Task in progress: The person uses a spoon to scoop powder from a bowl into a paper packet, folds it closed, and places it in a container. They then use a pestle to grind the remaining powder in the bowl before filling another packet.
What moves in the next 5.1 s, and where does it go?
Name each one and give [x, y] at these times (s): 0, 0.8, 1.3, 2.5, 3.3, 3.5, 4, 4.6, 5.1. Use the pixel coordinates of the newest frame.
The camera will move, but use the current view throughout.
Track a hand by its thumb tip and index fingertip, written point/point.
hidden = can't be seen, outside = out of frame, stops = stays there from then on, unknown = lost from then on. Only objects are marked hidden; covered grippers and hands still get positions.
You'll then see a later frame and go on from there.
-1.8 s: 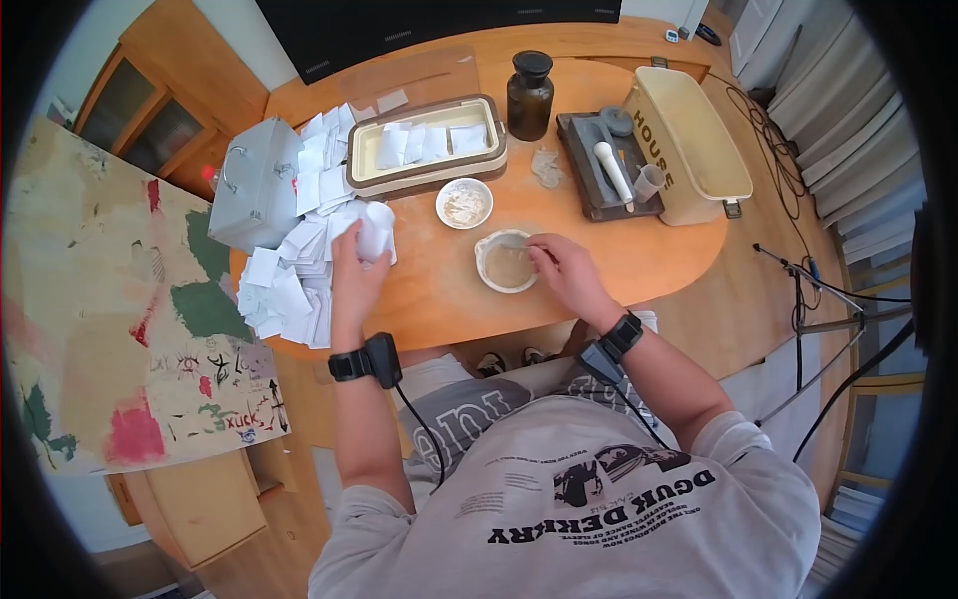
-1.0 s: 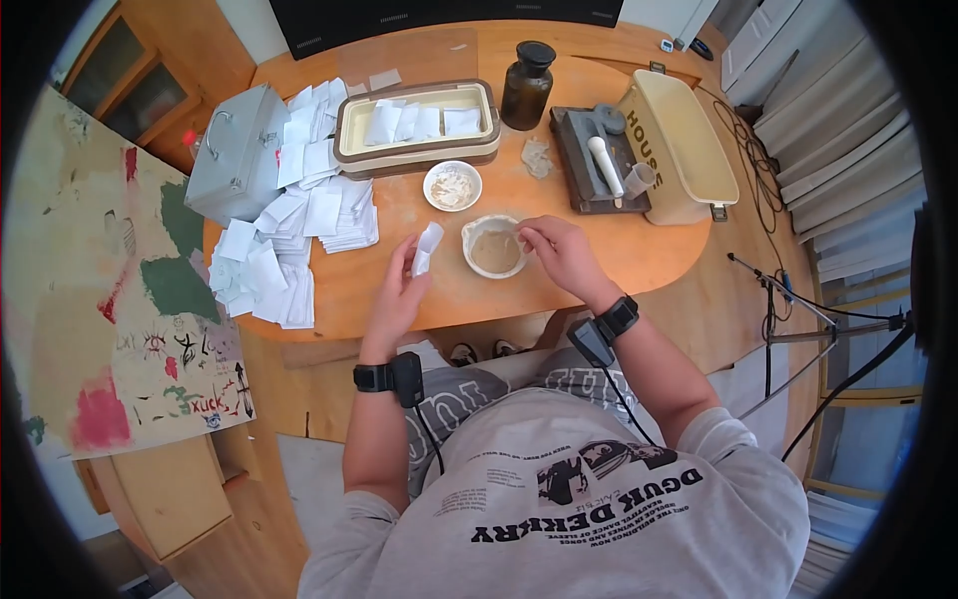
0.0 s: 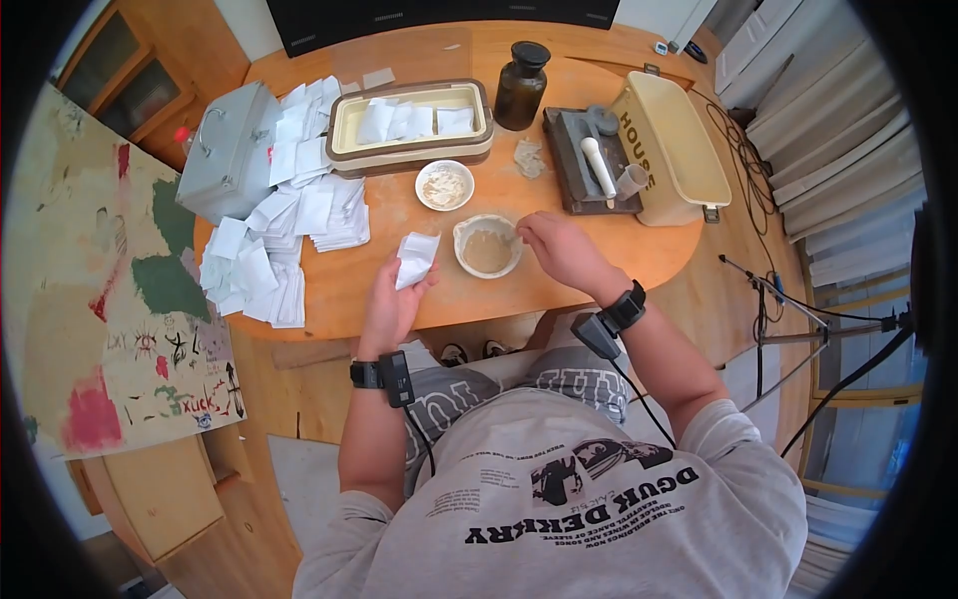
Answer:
white paper packet: [416, 259] [424, 251] [442, 252] [445, 243] [422, 238] [424, 238] [429, 241] [448, 246] [455, 248]
left hand: [393, 258]/[417, 243] [432, 274]/[413, 236] [443, 279]/[429, 232] [452, 269]/[432, 225] [438, 260]/[411, 227] [440, 262]/[414, 227] [444, 266]/[418, 231] [451, 271]/[435, 230] [459, 273]/[443, 230]
right hand: [524, 235]/[523, 231] [536, 229]/[532, 233] [531, 237]/[519, 245] [538, 239]/[525, 244] [514, 254]/[506, 250] [525, 244]/[518, 237] [525, 236]/[520, 233] [539, 238]/[525, 243] [543, 226]/[533, 225]

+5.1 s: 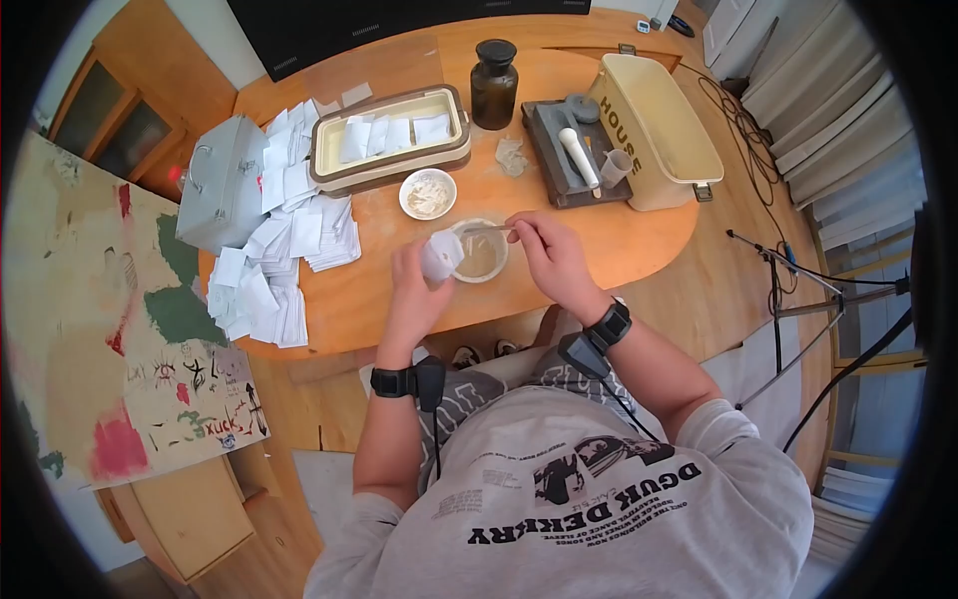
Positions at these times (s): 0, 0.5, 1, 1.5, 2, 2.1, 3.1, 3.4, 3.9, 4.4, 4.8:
white paper packet: [440, 256] [426, 255] [444, 255] [422, 256] [434, 255] [437, 254] [414, 254] [420, 255] [443, 255] [407, 253] [425, 250]
small metal spoon: [488, 228] [500, 258] [473, 239] [500, 248] [506, 241] [510, 231] [494, 245] [497, 257] [506, 230] [501, 243] [500, 258]
left hand: [447, 280]/[426, 240] [440, 277]/[411, 242] [452, 278]/[432, 238] [438, 276]/[407, 242] [442, 278]/[420, 241] [443, 277]/[422, 241] [432, 275]/[401, 244] [435, 277]/[406, 244] [446, 277]/[430, 238] [429, 267]/[395, 238] [437, 272]/[410, 240]
right hand: [519, 226]/[511, 226] [519, 245]/[507, 253] [503, 237]/[495, 238] [518, 244]/[513, 243] [530, 228]/[519, 235] [533, 220]/[521, 225] [510, 245]/[502, 241] [514, 250]/[507, 254] [534, 222]/[519, 227] [521, 246]/[515, 243] [521, 246]/[508, 252]

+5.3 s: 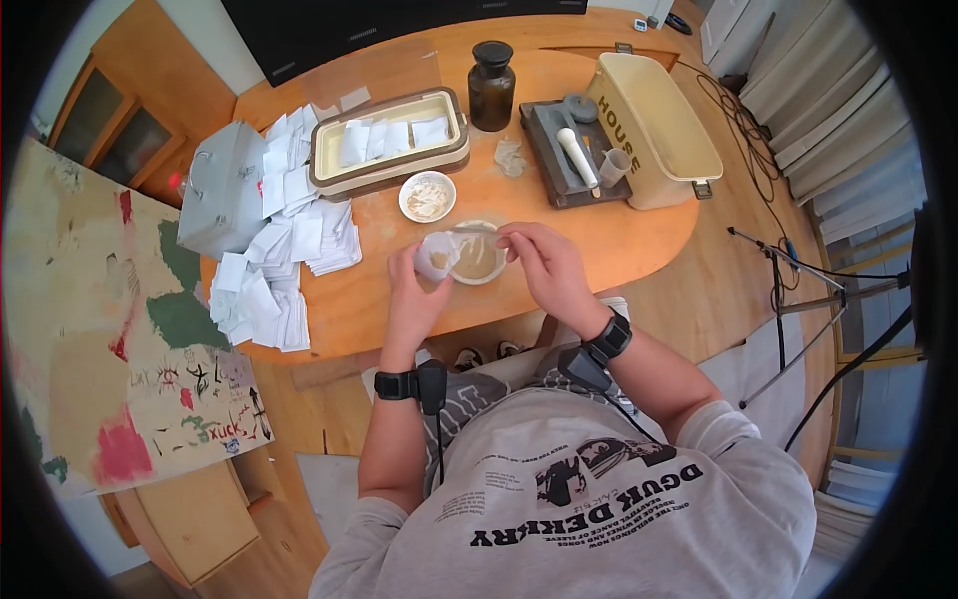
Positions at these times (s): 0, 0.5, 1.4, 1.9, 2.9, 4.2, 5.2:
white paper packet: [436, 256] [413, 256] stops
small metal spoon: [479, 232] [493, 261] [490, 238] [478, 271] [487, 243] [499, 258] [495, 240]
right hand: [512, 238]/[501, 234] [511, 254]/[502, 258] [510, 249]/[505, 242] [497, 271]/[491, 266] [506, 252]/[500, 246] [514, 250]/[508, 255] [518, 245]/[512, 240]

